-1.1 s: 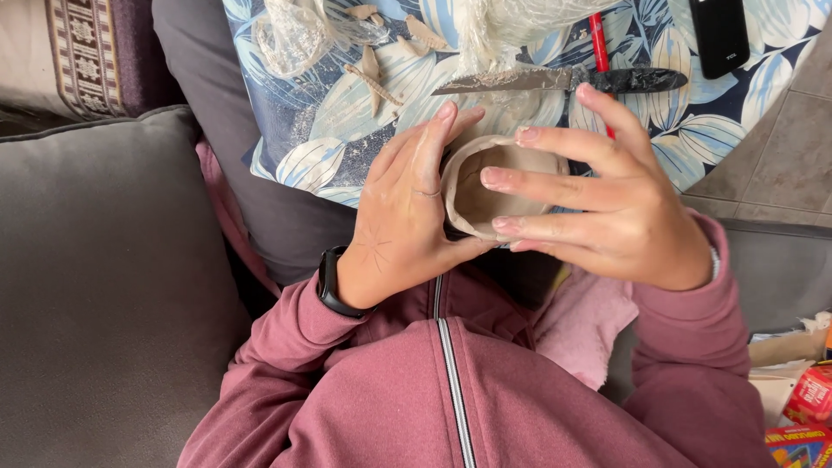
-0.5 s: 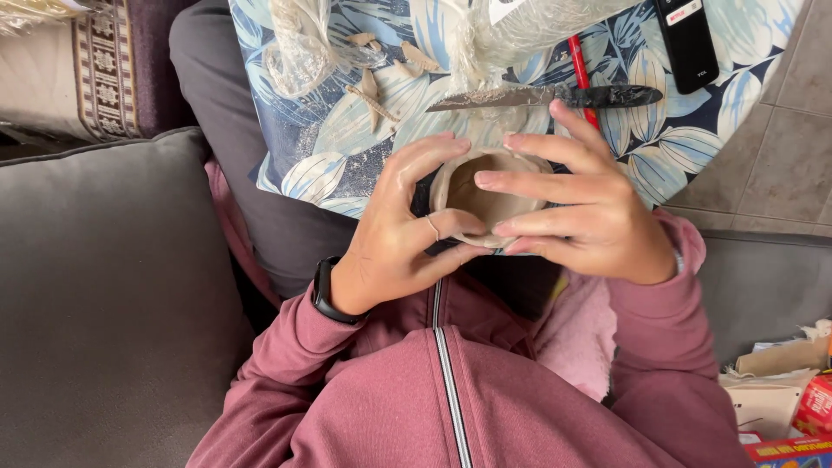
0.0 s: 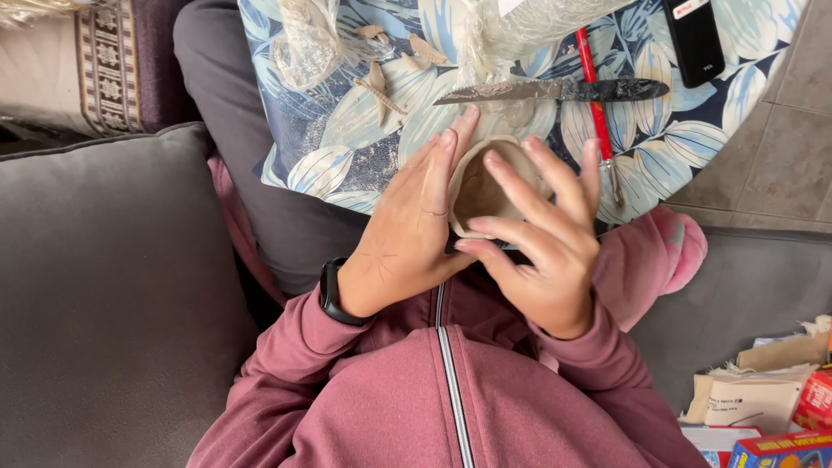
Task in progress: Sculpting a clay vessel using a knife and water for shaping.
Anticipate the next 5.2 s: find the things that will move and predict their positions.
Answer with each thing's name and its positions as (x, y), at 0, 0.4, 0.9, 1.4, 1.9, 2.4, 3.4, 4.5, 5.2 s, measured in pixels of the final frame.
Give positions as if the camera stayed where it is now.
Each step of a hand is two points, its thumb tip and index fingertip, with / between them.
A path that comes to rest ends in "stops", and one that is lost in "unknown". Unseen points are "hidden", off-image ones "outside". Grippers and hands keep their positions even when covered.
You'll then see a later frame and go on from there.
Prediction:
small clay vessel: (501, 187) (495, 186) (495, 186) (495, 186) (495, 186) (494, 186) (505, 198) (511, 188) (514, 150)
left hand: (490, 233)/(457, 136) (468, 241)/(423, 133) (464, 242)/(431, 135) (468, 240)/(459, 140) (502, 259)/(424, 128) (502, 217)/(431, 127) (497, 220)/(440, 137) (486, 233)/(491, 129) (504, 227)/(424, 31)
right hand: (454, 234)/(469, 227) (451, 209)/(464, 212) (447, 207)/(458, 212) (449, 220)/(458, 214) (599, 261)/(569, 169) (551, 270)/(505, 198) (571, 231)/(523, 135) (510, 220)/(565, 95) (536, 192)/(575, 64)

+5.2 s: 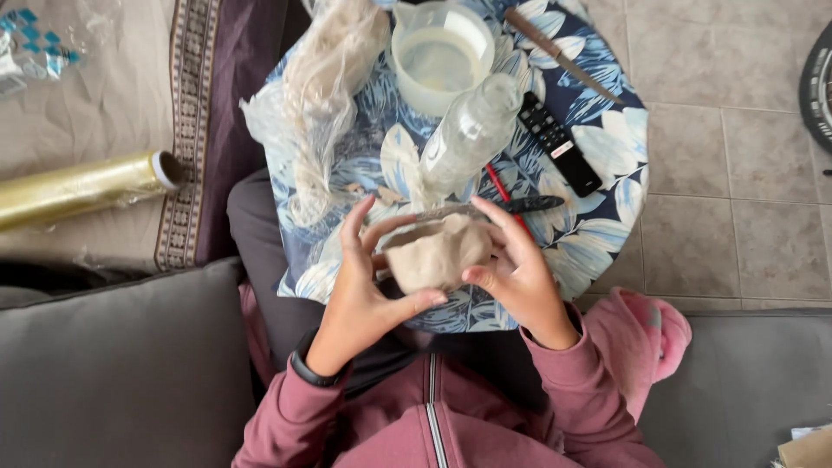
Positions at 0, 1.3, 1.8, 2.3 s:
small clay vessel: (438, 254) (538, 271) (546, 265) (536, 241)
clear glass bottle: (468, 137) (468, 137) (404, 90) (310, 110)
left hand: (442, 305)/(371, 199) (487, 182)/(415, 55) (425, 115)/(384, 54) (309, 149)/(254, 83)
right hand: (462, 279)/(474, 201) (578, 250)/(540, 211) (589, 246)/(551, 207) (588, 219)/(545, 184)

